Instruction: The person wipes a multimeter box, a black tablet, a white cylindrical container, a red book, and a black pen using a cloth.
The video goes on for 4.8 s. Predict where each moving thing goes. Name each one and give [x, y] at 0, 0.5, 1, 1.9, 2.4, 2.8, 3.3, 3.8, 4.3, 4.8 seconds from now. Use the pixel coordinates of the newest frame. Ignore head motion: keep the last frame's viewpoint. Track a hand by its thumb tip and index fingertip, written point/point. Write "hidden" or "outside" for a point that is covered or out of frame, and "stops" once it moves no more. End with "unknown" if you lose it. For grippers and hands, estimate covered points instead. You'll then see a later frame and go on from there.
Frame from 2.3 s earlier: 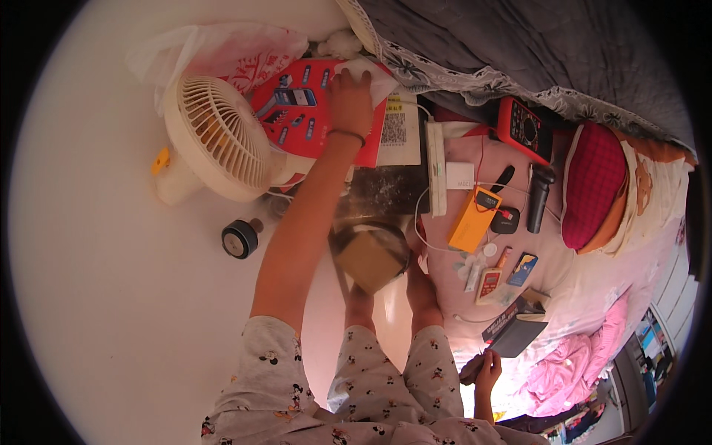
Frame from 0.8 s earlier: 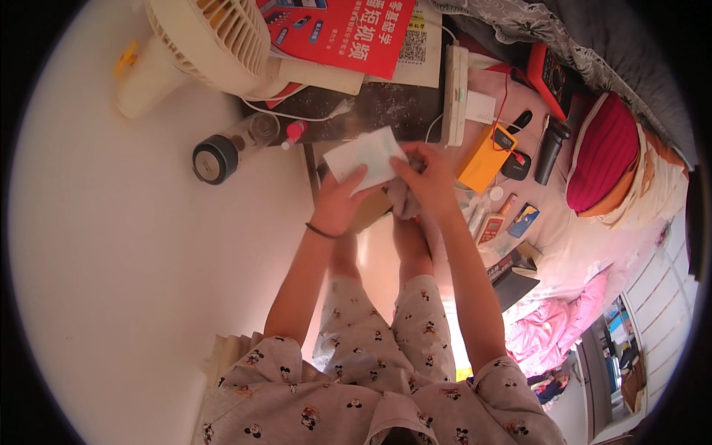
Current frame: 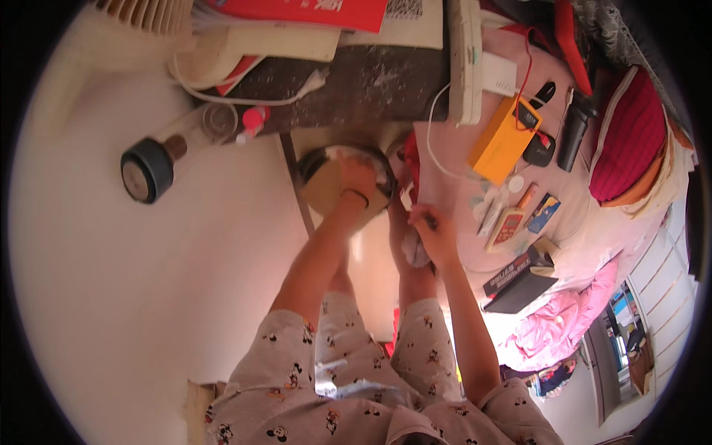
gray cloth: [416, 245] [408, 231] [445, 225] [546, 82] [537, 141] [557, 197] [452, 289] [505, 276] [494, 280] [462, 280]
small white ribbed vase: hidden hidden outside [411, 73] [423, 125] [426, 165] [414, 150] [430, 212] [421, 223] [418, 231]
left hand: [373, 175]/[368, 154] [382, 185]/[366, 164] outside [375, 25]/[431, 34] [410, 116]/[414, 84] [468, 230]/[416, 85] [395, 185]/[417, 118] [406, 228]/[444, 143] [473, 308]/[402, 118] [458, 325]/[395, 134]
right hand: [414, 214]/[415, 207] [405, 200]/[407, 193] [457, 179]/[453, 166] [530, 83]/[541, 37] [516, 119]/[529, 67] [577, 125]/[570, 91] [471, 266]/[500, 260] [506, 254]/[520, 241] [520, 243]/[527, 217] [476, 286]/[469, 274]

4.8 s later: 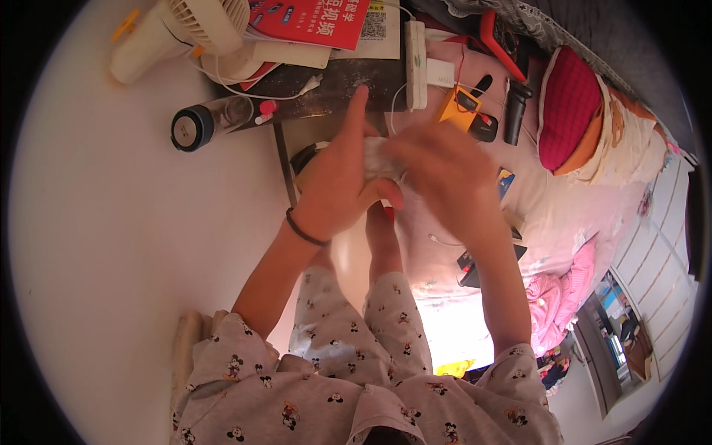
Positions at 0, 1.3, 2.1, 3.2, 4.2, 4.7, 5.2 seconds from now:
gray cloth: [398, 156] [435, 144] [450, 145] [449, 154] [404, 183] [425, 198] [432, 184]
small white ribbed vase: [379, 159] [384, 167] [381, 149] [399, 174] [373, 160] [406, 161] [393, 182]
left hand: [409, 205]/[358, 91] [345, 120]/[391, 131] [356, 125]/[390, 116] [380, 148]/[404, 142] [350, 130]/[375, 131] [365, 143]/[394, 132] [371, 157]/[389, 155]
right hand: [412, 168]/[398, 144] [427, 154]/[420, 129] [439, 152]/[437, 129] [436, 148]/[437, 128] [407, 179]/[402, 166] [434, 169]/[442, 150] [425, 172]/[434, 161]

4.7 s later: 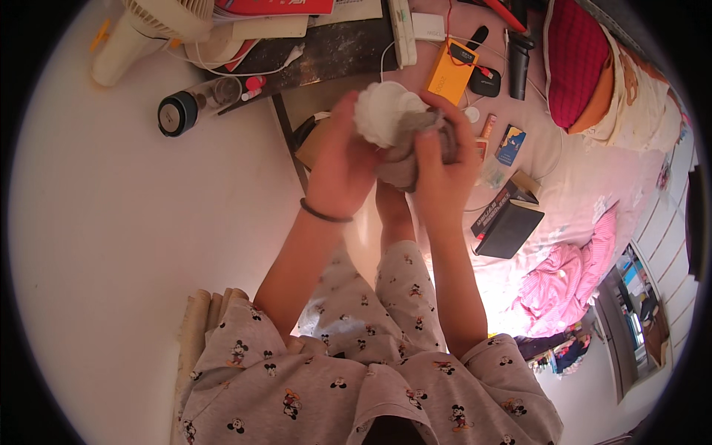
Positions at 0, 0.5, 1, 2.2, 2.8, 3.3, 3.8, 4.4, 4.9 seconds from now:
gray cloth: [412, 154] [421, 139] [414, 137] [485, 206] [493, 207] [386, 44] [340, 9] [349, 14] [347, 20]
small white ribbed vase: [385, 113] [378, 140] [379, 131] hidden [494, 186] [494, 186] hidden hidden hidden
red book: [274, 7] [274, 7] [274, 7] [274, 7] [274, 7] [274, 7] outside outside outside
left hand: [340, 101]/[373, 87] [352, 117]/[377, 115] [348, 109]/[389, 107] [406, 170]/[410, 166] outside [309, 33]/[318, 36] [285, 54]/[297, 54] [281, 43]/[294, 42] [291, 22]/[303, 22]
right hand: [418, 120]/[426, 99] [411, 126]/[420, 113] [401, 132]/[412, 120] [471, 200]/[482, 207] [471, 211]/[501, 197] [377, 44]/[383, 38] outside outside outside

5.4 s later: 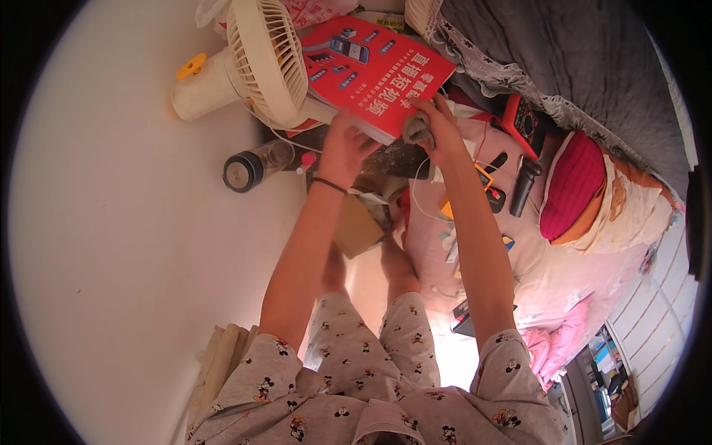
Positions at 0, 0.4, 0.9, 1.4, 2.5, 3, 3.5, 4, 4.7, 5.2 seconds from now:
gray cloth: [417, 130] [448, 191] [486, 282] [549, 330] hidden hidden outside outside outside outside
red book: [376, 76] [409, 106] [464, 181] [458, 303] outside hidden outside outside outside outside
white printed paper sheets: hidden hidden [367, 141] [348, 347] hidden hidden hidden hidden hidden hidden
left hand: [349, 105]/[357, 102] [347, 105]/[356, 97] [344, 141]/[378, 128] [333, 151]/[402, 189] outside unknown
right hand: [413, 96]/[417, 90] [451, 147]/[465, 129] [497, 244]/[512, 216] [541, 305]/[535, 259] unknown

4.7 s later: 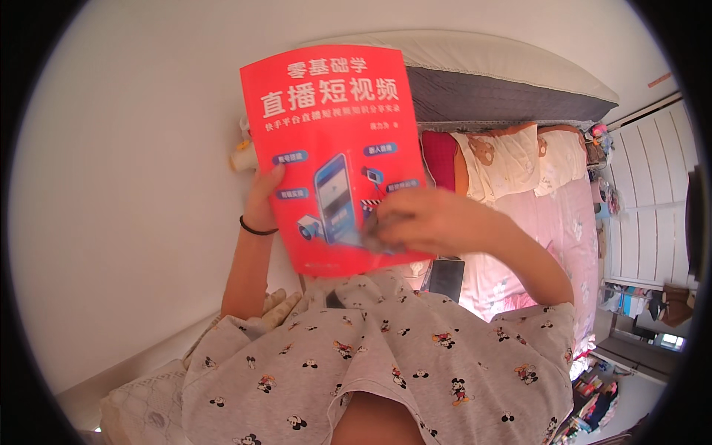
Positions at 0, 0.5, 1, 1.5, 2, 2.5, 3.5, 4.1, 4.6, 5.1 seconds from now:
gray cloth: [380, 230] [387, 239] [388, 108] [390, 122] [387, 181] hidden hidden hidden [381, 164] [408, 112]
red book: [338, 162] [334, 158] [369, 170] [367, 171] [368, 128] [416, 150] [458, 241] hidden hidden hidden
white printed paper sheets: hidden hidden hidden hidden [342, 99] [363, 125] [381, 195] [393, 195] [385, 197] [384, 200]
left hand: [281, 165]/[297, 139] [270, 150]/[296, 131] [310, 171]/[326, 144] [313, 177]/[322, 146] [366, 158]/[352, 121] [395, 198]/[379, 142] [309, 180]/[339, 169] [344, 229]/[348, 192] [337, 230]/[344, 189] [337, 234]/[343, 191]
right hand: [404, 226]/[400, 223] [414, 243]/[405, 238] [404, 125]/[392, 115] [418, 122]/[405, 111] [354, 131]/[378, 120] [399, 135]/[396, 139] [460, 143]/[438, 127] [472, 149]/[457, 142] [399, 163]/[386, 135] [400, 125]/[395, 113]

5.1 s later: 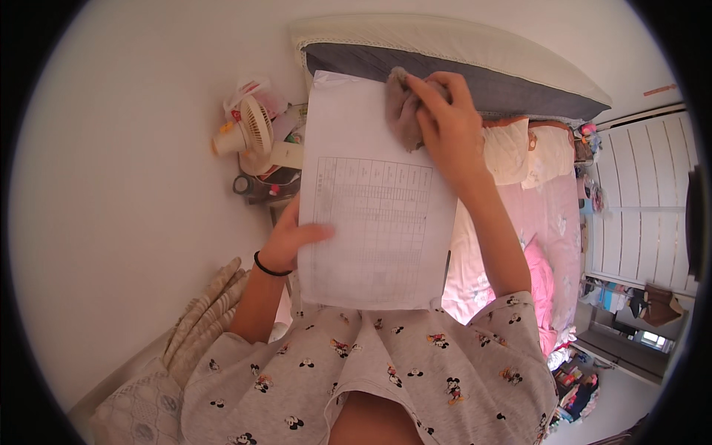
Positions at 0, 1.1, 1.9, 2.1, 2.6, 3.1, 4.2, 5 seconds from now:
gray cloth: [407, 107] [333, 278] [391, 213] [470, 151] [455, 211] [511, 206] [456, 184] [364, 160]
red book: hidden [301, 80] [281, 103] [271, 100] [284, 143] [309, 174] [368, 204] [370, 190]
white printed paper sheets: [376, 195] [375, 180] [362, 189] [360, 185] [372, 187] [499, 159] [442, 237] [413, 101]
left hand: [328, 230]/[332, 184] [292, 187]/[329, 162] [277, 185]/[314, 169] [280, 189]/[315, 172] [284, 211]/[304, 163] [245, 209]/[262, 162] [297, 200]/[315, 183] [321, 207]/[326, 184]
right hand: [398, 120]/[392, 107] [351, 267]/[333, 254] [413, 210]/[408, 206] [465, 134]/[462, 128] [441, 185]/[431, 178] [514, 175]/[513, 174] [448, 180]/[430, 167] [373, 177]/[360, 155]

